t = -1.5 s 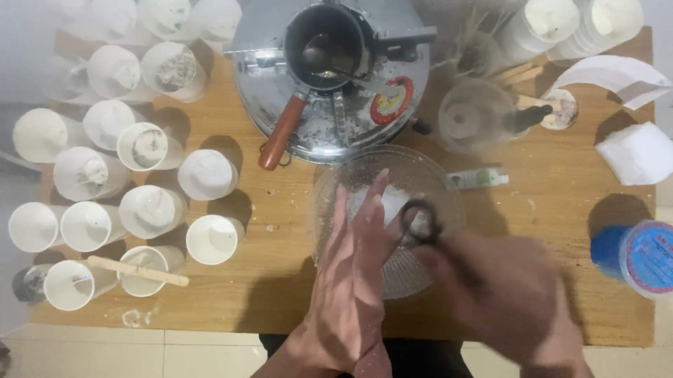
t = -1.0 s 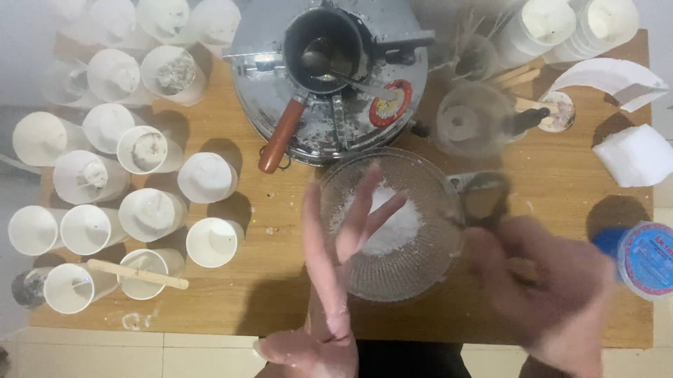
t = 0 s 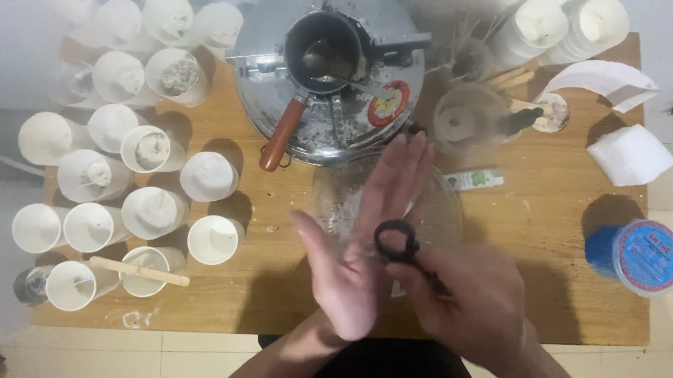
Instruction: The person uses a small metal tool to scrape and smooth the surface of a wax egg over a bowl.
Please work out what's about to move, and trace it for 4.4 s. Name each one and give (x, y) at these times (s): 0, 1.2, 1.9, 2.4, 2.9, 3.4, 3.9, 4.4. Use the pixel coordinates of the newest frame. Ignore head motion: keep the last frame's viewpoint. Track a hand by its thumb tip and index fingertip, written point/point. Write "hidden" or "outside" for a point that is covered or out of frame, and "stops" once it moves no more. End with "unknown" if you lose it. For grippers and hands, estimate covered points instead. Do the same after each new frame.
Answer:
small black scissors: (410, 262) (443, 254) (535, 276) (456, 254) (467, 260) (466, 251) (461, 258) (450, 233)
left hand: (290, 216)/(400, 140) (452, 345)/(425, 121) (443, 212)/(400, 157) (419, 182)/(360, 143) (433, 201)/(364, 146) (287, 177)/(409, 148) (316, 165)/(453, 152) (271, 166)/(393, 112)
right hand: (400, 270)/(416, 278) (427, 266)/(441, 264) (516, 274)/(497, 273) (441, 263)/(469, 287) (455, 255)/(456, 258) (463, 260)/(452, 292) (453, 261)/(453, 264) (440, 248)/(455, 256)

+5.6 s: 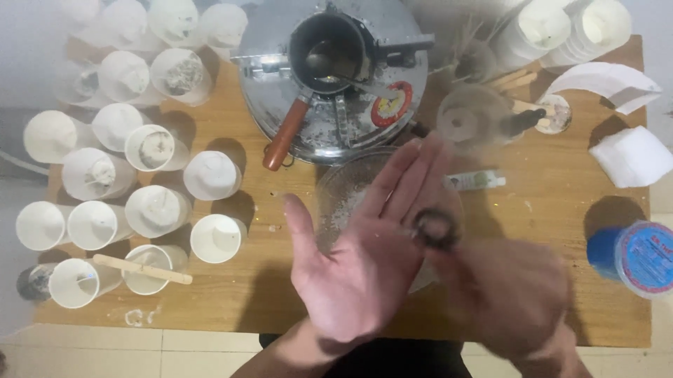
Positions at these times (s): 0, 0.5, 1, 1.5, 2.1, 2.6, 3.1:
small black scissors: (446, 249) (483, 226) (455, 229) (452, 232) (495, 233) (431, 264) (416, 248)
left hand: (282, 199)/(416, 145) (343, 207)/(416, 171) (450, 243)/(449, 222) (441, 232)/(433, 234) (410, 220)/(397, 210) (407, 262)/(414, 217) (367, 264)/(392, 208)
right hand: (434, 252)/(451, 273) (486, 231)/(495, 279) (461, 240)/(440, 232) (461, 251)/(445, 240) (510, 240)/(505, 270) (436, 276)/(440, 263) (419, 259)/(421, 250)

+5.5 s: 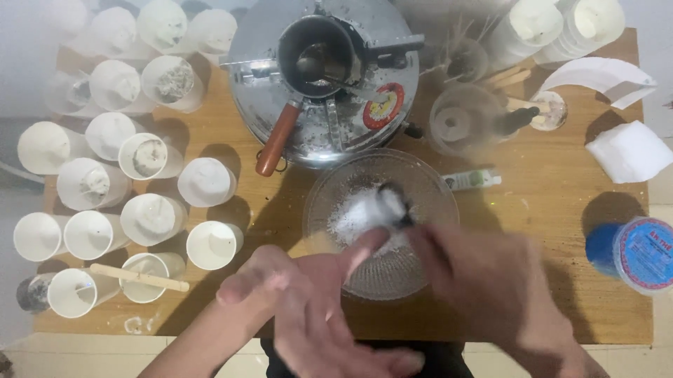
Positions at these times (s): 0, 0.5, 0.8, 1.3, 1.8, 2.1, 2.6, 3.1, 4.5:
small black scissors: (406, 226) (418, 229) (392, 262) (438, 224) (501, 210) (495, 206) (479, 214) (446, 220) (441, 204)
white wax egg: (368, 212) (368, 212) (368, 212) (368, 212) (368, 212) (368, 212) (393, 215) (408, 223) (403, 205)
left hand: (391, 261)/(380, 366) (396, 241)/outside (402, 240)/outside (399, 224)/(410, 358) (364, 197)/(359, 197) (391, 233)/(376, 203) (388, 237)/(388, 203) (399, 251)/(399, 202) (390, 228)/(398, 179)
right hand: (410, 245)/(426, 247) (418, 247)/(435, 252) (398, 275)/(410, 274) (429, 241)/(439, 242) (510, 212)/(508, 235) (498, 205)/(500, 227) (481, 221)/(486, 231) (445, 230)/(444, 226) (442, 215)/(436, 205)

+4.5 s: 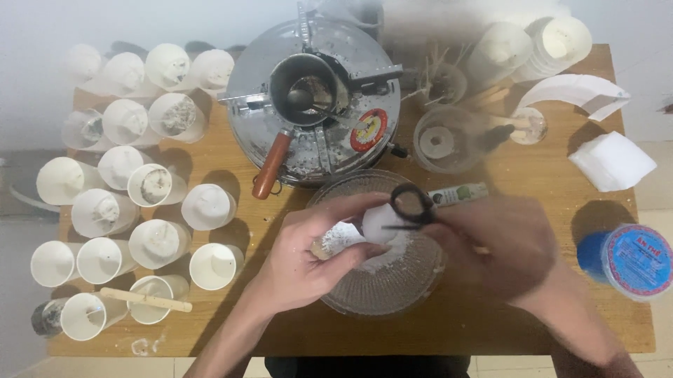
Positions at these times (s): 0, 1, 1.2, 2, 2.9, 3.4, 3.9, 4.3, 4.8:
small black scissors: (428, 222) (421, 221) (424, 222) (425, 218) (423, 217) (451, 197) (461, 239) (450, 251) (466, 243)
white wax egg: (383, 225) (387, 231) (390, 235) (389, 224) (387, 219) (399, 222) (381, 206) (375, 237) (373, 234)
left hand: (375, 246)/(381, 200) (391, 253)/(396, 209) (390, 256)/(394, 210) (381, 242)/(397, 198) (384, 240)/(395, 200) (398, 247)/(408, 194) (400, 205)/(368, 192) (399, 236)/(365, 215) (396, 238)/(369, 210)
right hand: (429, 231)/(424, 222) (423, 226)/(421, 217) (428, 226)/(427, 216) (428, 227)/(428, 217) (423, 231)/(423, 216) (450, 206)/(452, 199) (459, 246)/(468, 244) (448, 259)/(457, 255) (468, 250)/(468, 251)

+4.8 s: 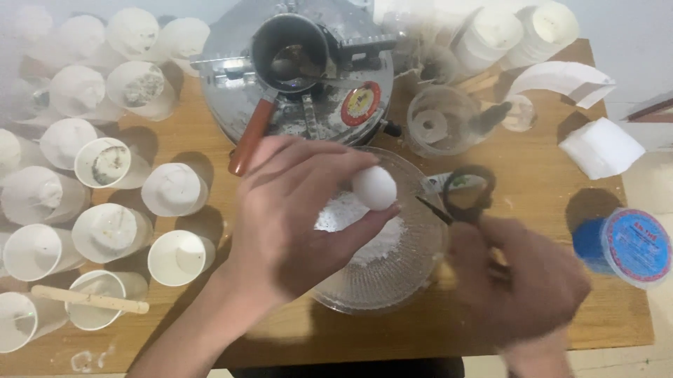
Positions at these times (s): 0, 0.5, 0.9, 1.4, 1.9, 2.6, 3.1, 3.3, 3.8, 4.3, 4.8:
small black scissors: (467, 219) (418, 173) (412, 182) (427, 172) (404, 198) (421, 179) (412, 194) (405, 202) (420, 181) (424, 176) (409, 192)
white wax egg: (374, 188) (373, 188) (373, 193) (380, 199) (375, 202) (374, 200) (376, 201) (375, 204) (373, 201) stops
left hand: (398, 202)/(368, 165) (381, 201)/(373, 165) (383, 193)/(376, 168) (395, 206)/(382, 175) (393, 207)/(377, 179) (384, 196)/(365, 192) (392, 202)/(379, 178) (389, 202)/(385, 181) (385, 200)/(378, 173) (383, 199)/(374, 179) (383, 204)/(375, 170)
right hand: (471, 226)/(470, 228) (429, 163)/(420, 171) (419, 184)/(415, 180) (407, 202)/(410, 198) (408, 197)/(400, 186) (428, 171)/(413, 177) (414, 185)/(423, 201) (433, 161)/(427, 179) (419, 175)/(425, 187) (403, 199)/(420, 206) (411, 187)/(422, 201)

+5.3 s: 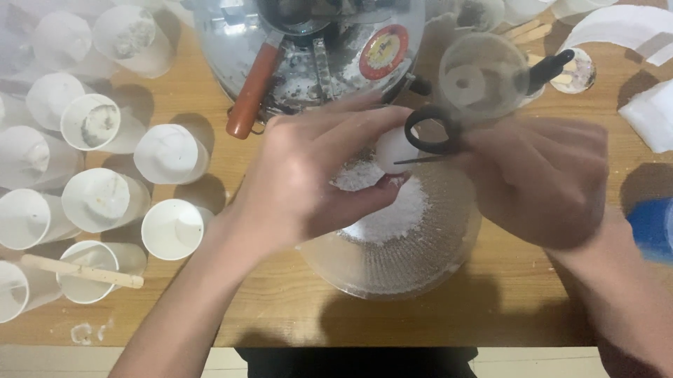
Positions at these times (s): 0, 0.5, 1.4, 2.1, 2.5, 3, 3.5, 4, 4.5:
small black scissors: (454, 151) (457, 147) (452, 154) (456, 151) (465, 144) (450, 164) (458, 159) (452, 164) (444, 176)
white wax egg: (396, 151) (396, 143) (409, 145) (400, 152) (399, 145) (409, 166) (404, 172) (401, 175) (402, 179)
left hand: (400, 173)/(402, 113) (405, 174)/(408, 119) (417, 174)/(415, 65) (408, 176)/(417, 84) (416, 178)/(408, 117) (419, 180)/(421, 130) (415, 186)/(414, 149) (410, 184)/(415, 145) (405, 188)/(411, 155)
right hand: (459, 146)/(467, 146) (458, 139)/(465, 141) (455, 157)/(463, 146) (461, 152)/(463, 143) (474, 139)/(480, 140) (467, 148)/(474, 155) (456, 158)/(470, 157) (452, 164)/(472, 170) (446, 165)/(456, 165)

